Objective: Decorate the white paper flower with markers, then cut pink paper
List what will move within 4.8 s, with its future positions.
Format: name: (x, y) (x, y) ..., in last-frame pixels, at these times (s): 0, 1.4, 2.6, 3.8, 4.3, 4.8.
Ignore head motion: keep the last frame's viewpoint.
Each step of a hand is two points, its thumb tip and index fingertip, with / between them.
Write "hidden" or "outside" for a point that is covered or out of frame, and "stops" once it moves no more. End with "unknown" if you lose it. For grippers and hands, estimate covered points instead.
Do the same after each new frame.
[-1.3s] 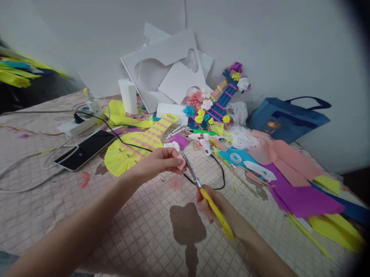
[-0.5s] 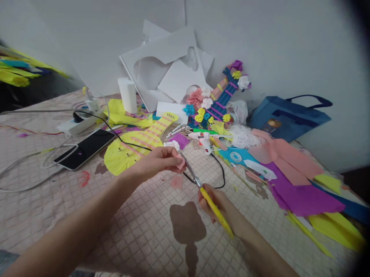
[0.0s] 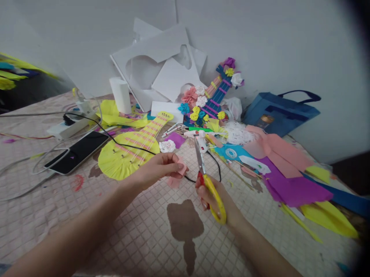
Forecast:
scissors with yellow and red handles: (205, 178) (212, 170) (214, 174) (198, 186) (197, 186) (204, 178)
small pink paper piece: (182, 169) (191, 184) (188, 174) (179, 159) stops
left hand: (186, 166)/(178, 170) (193, 186)/(189, 181) (192, 175)/(184, 176) (180, 157)/(173, 158) (181, 158)/(174, 159) (171, 157)/(167, 159)
right hand: (194, 188)/(197, 190) (194, 182)/(200, 180) (198, 183)/(201, 182) (187, 193)/(194, 197) (188, 194)/(195, 197) (198, 182)/(198, 190)

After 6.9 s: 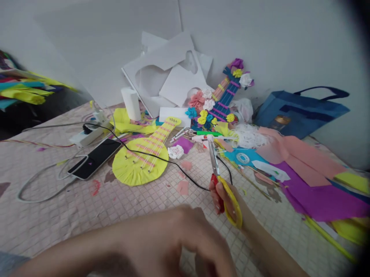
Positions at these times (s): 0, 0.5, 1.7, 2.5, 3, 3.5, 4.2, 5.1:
scissors with yellow and red handles: (219, 178) (217, 178) (215, 169) (216, 170) (212, 171) (210, 172) (220, 169) (215, 172)
small pink paper piece: (183, 187) hidden (194, 178) (196, 178) (196, 185) (197, 184) (201, 186) (198, 187)
right hand: (216, 181)/(212, 192) (213, 181)/(210, 191) (199, 179)/(205, 178) (198, 180)/(206, 179) (198, 183)/(204, 180) (196, 185)/(202, 181) (203, 179)/(209, 179) (200, 185)/(206, 182)

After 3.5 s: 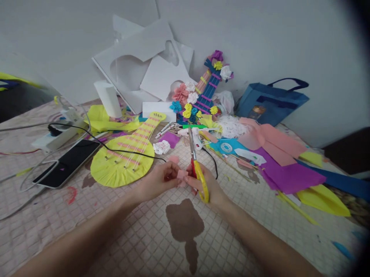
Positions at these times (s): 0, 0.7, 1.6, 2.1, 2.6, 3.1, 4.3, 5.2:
scissors with yellow and red handles: (195, 163) (204, 159) (200, 163) (199, 164) (201, 164) (204, 164) (201, 165) (198, 165)
left hand: (183, 181)/(179, 176) (179, 183)/(185, 177) (188, 181)/(181, 177) (187, 184)/(181, 174) (188, 182)/(183, 183) (182, 172)/(183, 182) (189, 180)/(184, 185) (184, 176)/(180, 182)
right hand: (183, 177)/(188, 173) (189, 171)/(195, 170) (186, 177)/(192, 174) (184, 177)/(190, 175) (185, 177)/(192, 174) (185, 176)/(194, 173) (184, 177)/(193, 175) (182, 179)/(191, 176)

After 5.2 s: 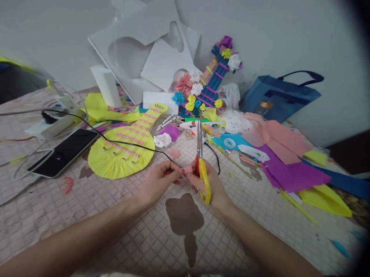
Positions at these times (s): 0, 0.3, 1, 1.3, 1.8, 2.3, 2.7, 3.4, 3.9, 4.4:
scissors with yellow and red handles: (201, 160) (202, 159) (203, 158) (200, 159) (197, 167) (190, 173) (189, 173) (185, 176) stops
small pink paper piece: (186, 172) (186, 173) (184, 174) (184, 168) (175, 154) (166, 144) (162, 140) (165, 146) stops
left hand: (186, 170)/(181, 176) (187, 171)/(182, 177) (192, 180)/(187, 181) (186, 168)/(180, 173) (173, 153)/(168, 158) (162, 142)/(160, 148) (159, 139)/(158, 146) (164, 144)/(161, 151) stops
right hand: (184, 173)/(193, 170) (186, 171)/(193, 168) (187, 171)/(194, 169) (184, 172)/(193, 170) (189, 174)/(187, 176) (182, 184)/(183, 184) (183, 188)/(180, 185) (179, 190)/(184, 189) (178, 189)/(185, 188) (176, 190)/(187, 189)

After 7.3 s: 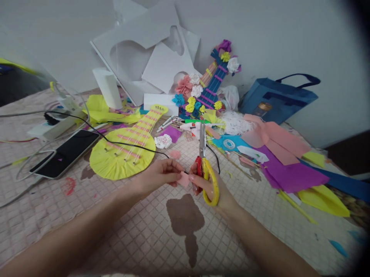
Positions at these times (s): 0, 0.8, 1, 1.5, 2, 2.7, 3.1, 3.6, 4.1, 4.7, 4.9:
left hand: (185, 177)/(181, 172) (182, 181)/(188, 181) (185, 181)/(186, 183) (189, 178)/(184, 177) (188, 176)/(184, 174) (190, 178)/(184, 180) (191, 181)/(187, 186) (190, 180)/(186, 187) (190, 183)/(185, 189) (186, 167)/(188, 184) (191, 178)/(188, 184)

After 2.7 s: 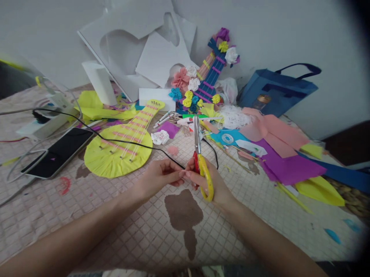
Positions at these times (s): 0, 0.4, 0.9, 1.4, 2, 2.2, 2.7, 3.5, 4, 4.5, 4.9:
left hand: (188, 174)/(182, 176) (188, 176)/(185, 182) (188, 176)/(184, 183) (188, 179)/(182, 185) (183, 163)/(185, 180) (189, 174)/(186, 180) (189, 179)/(185, 183) (191, 192)/(187, 192) (186, 173)/(181, 177) stops

